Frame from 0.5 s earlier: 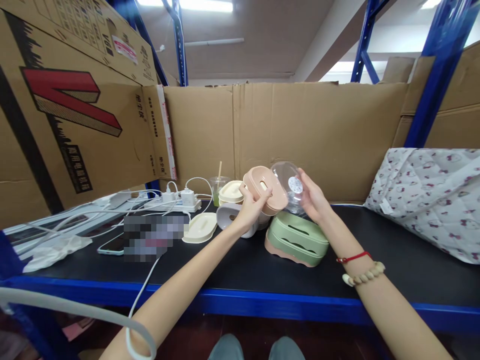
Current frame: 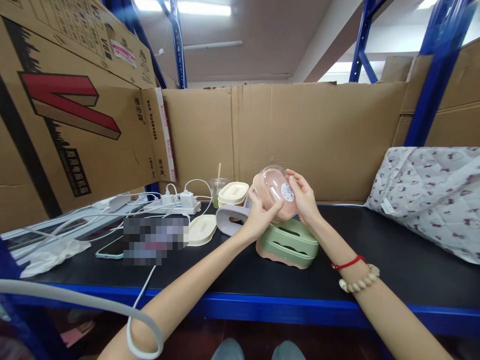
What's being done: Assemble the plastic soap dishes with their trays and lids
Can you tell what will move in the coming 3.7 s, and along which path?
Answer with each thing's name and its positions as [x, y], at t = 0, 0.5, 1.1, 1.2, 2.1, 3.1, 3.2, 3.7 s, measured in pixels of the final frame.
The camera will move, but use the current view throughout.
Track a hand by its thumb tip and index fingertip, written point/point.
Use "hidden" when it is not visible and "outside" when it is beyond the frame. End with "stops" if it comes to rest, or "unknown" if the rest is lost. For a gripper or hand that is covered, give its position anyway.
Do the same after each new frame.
pink soap dish base: [273, 195] [271, 192] [277, 177] [292, 173] hidden [368, 216] stops
clear plastic lid: [277, 189] [274, 186] [280, 171] [294, 167] hidden [370, 209] stops
gray soap dish base: [233, 220] [233, 220] [233, 220] [233, 220] [242, 223] [239, 219] [239, 216] [219, 246]
left hand: [286, 200]/[260, 181] [281, 195]/[256, 179] [269, 184]/[254, 170] [263, 182]/[253, 172] [259, 196]/[257, 200] [246, 211]/[242, 209] [246, 203]/[238, 207] [231, 235]/[227, 232]
right hand: [289, 176]/[285, 173] [279, 182]/[276, 182] [294, 172]/[286, 177] [308, 167]/[298, 172] unknown

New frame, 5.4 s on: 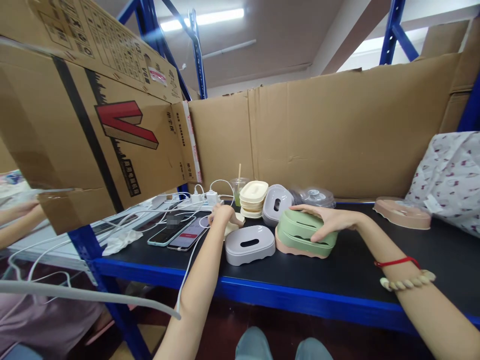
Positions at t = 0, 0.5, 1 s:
cream drain tray: [234, 222] [227, 206] hidden
green soap dish base: [307, 226] [308, 227] [302, 189]
left hand: [244, 230]/[231, 214] [242, 211]/[218, 194] unknown
right hand: [310, 242]/[286, 209] [317, 243]/[289, 208] [297, 195]/[297, 178]

